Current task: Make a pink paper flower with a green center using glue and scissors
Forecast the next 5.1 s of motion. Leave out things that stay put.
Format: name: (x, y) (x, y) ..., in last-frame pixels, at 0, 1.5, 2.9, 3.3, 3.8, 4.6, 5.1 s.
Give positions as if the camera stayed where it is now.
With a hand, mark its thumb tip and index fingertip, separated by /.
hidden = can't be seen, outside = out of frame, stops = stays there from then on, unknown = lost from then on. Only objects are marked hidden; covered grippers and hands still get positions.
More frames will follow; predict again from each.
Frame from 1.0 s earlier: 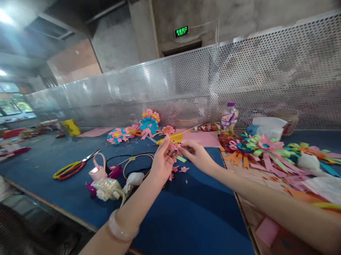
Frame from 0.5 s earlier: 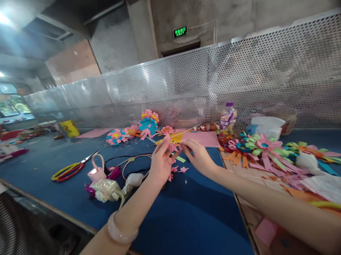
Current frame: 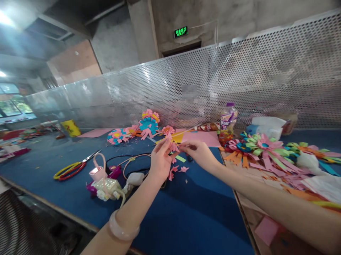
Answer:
pink paper flower: (174, 145) (182, 144) (183, 146) (183, 147) (179, 145) (181, 146) (182, 144)
left hand: (170, 141)/(169, 141) (179, 146)/(180, 144) (184, 148)/(185, 148) (184, 149)/(185, 150) (179, 145)/(180, 145) (181, 147)/(183, 149) (180, 146)/(181, 144)
right hand: (181, 147)/(178, 147) (190, 136)/(192, 121) (189, 142)/(194, 130) (189, 143)/(194, 133) (182, 145)/(181, 144) (185, 144)/(184, 149) (183, 145)/(182, 142)

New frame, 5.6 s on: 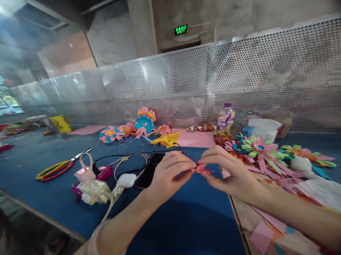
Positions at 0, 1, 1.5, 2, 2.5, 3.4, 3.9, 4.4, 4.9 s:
pink paper flower: (201, 169) (217, 201) (213, 209) (208, 205) (202, 185) (196, 176) (154, 134) (156, 139) (158, 144)
yellow hot glue gun: (165, 141) (165, 141) (165, 141) (165, 141) (165, 141) (165, 141) (160, 135) (155, 129) (189, 105)
left hand: (194, 170)/(199, 168) (213, 200)/(225, 199) (212, 214)/(216, 206) (218, 228)/(217, 198) (196, 189)/(202, 192) (198, 170)/(196, 172) (155, 135)/(154, 134) (156, 139)/(155, 138) (158, 145)/(158, 142)
right hand: (205, 173)/(198, 166) (220, 203)/(217, 202) (223, 213)/(218, 213) (220, 211)/(215, 210) (207, 200)/(207, 186) (199, 165)/(198, 172) unknown

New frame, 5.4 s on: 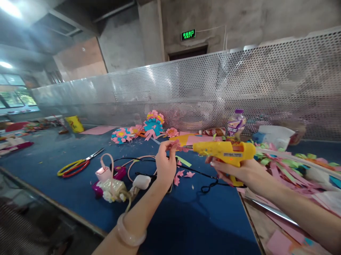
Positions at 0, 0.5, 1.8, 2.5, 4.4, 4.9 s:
pink paper flower: (179, 147) (185, 152) (184, 152) (185, 151) (176, 143) (177, 142)
yellow hot glue gun: (226, 153) (224, 154) (228, 157) (229, 158) (210, 161) (208, 162)
left hand: (175, 145)/(175, 144) (179, 150)/(182, 148) (179, 152)/(184, 150) (180, 152)/(183, 150) (175, 145)/(175, 145) (176, 145)/(175, 145)
right hand: (211, 161)/(211, 165) (210, 162)/(215, 169) (221, 169)/(227, 176) (220, 168)/(225, 175) (209, 153)/(209, 164) (194, 182)/(191, 184)

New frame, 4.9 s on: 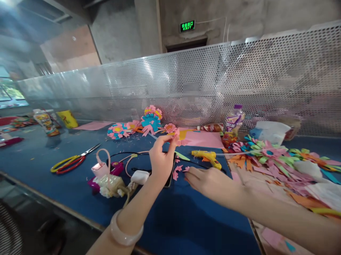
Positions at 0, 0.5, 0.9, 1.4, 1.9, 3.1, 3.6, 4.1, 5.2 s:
pink paper flower: (176, 137) (178, 138) (179, 140) (188, 144) (188, 152) (217, 176) (220, 179) (221, 180) (222, 182)
small pink paper petal piece: (186, 169) (182, 168) (193, 196) (207, 204) (212, 208) (230, 170) (235, 173) (234, 174) (233, 176)
left hand: (176, 140)/(174, 140) (178, 142)/(176, 142) (180, 142)/(178, 142) (184, 145)/(183, 145) (190, 151)/(189, 150) (214, 173)/(212, 173) (216, 178)/(219, 176) stops
right hand: (193, 177)/(190, 179) (190, 171)/(186, 174) (203, 203)/(196, 198) (209, 199)/(206, 207) (212, 210)/(212, 211) (234, 169)/(230, 157) (239, 181)/(248, 170) (239, 184)/(252, 174) (237, 183)/(248, 178)

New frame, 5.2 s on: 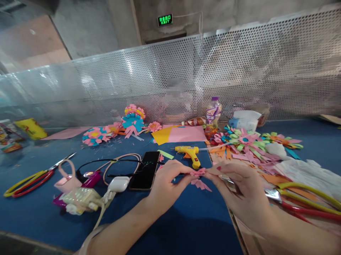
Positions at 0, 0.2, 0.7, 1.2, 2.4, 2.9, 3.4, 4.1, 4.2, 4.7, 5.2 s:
pink paper flower: (198, 178) (198, 178) (197, 174) (197, 176) (203, 192) (204, 231) (203, 218) (200, 202) (199, 203) (198, 197) (185, 167)
small pink paper petal piece: (201, 172) (201, 172) (200, 170) (200, 169) (209, 191) hidden hidden hidden hidden (205, 189) (189, 159)
left hand: (195, 176)/(196, 175) (196, 176)/(197, 175) (192, 174)/(194, 173) (195, 174)/(195, 174) (197, 194)/(201, 188) (201, 228)/(207, 214) (199, 225)/(203, 209) (191, 201)/(197, 203) (191, 201)/(198, 201) (189, 196)/(193, 198) (180, 167)/(182, 166)
right hand: (211, 177)/(219, 171) (212, 177)/(220, 171) (204, 179)/(201, 166) (205, 174)/(203, 178) (210, 194)/(208, 192) unknown

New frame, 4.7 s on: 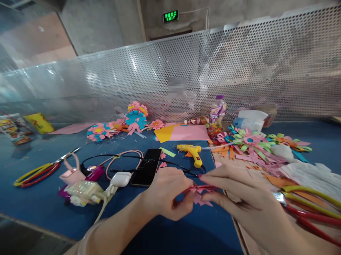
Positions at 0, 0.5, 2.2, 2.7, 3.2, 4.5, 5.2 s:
pink paper flower: (199, 195) (186, 164) (171, 147) (166, 145) (163, 144) stops
yellow hot glue gun: (191, 151) (191, 151) (191, 142) (201, 129) (198, 132) (197, 138) (197, 139)
small pink paper petal piece: (207, 188) (191, 156) (199, 217) stops
left hand: (190, 193)/(194, 195) (182, 165)/(183, 163) (170, 145)/(171, 151) (165, 142)/(168, 145) (161, 140)/(162, 139) (160, 139)/(159, 139) (159, 140)/(159, 138)
right hand: (208, 194)/(202, 184) (197, 159)/(191, 157) (193, 152)/(196, 155) (194, 141)/(195, 138) (188, 141)/(189, 145) (190, 150)/(195, 160) (190, 151)/(196, 158)

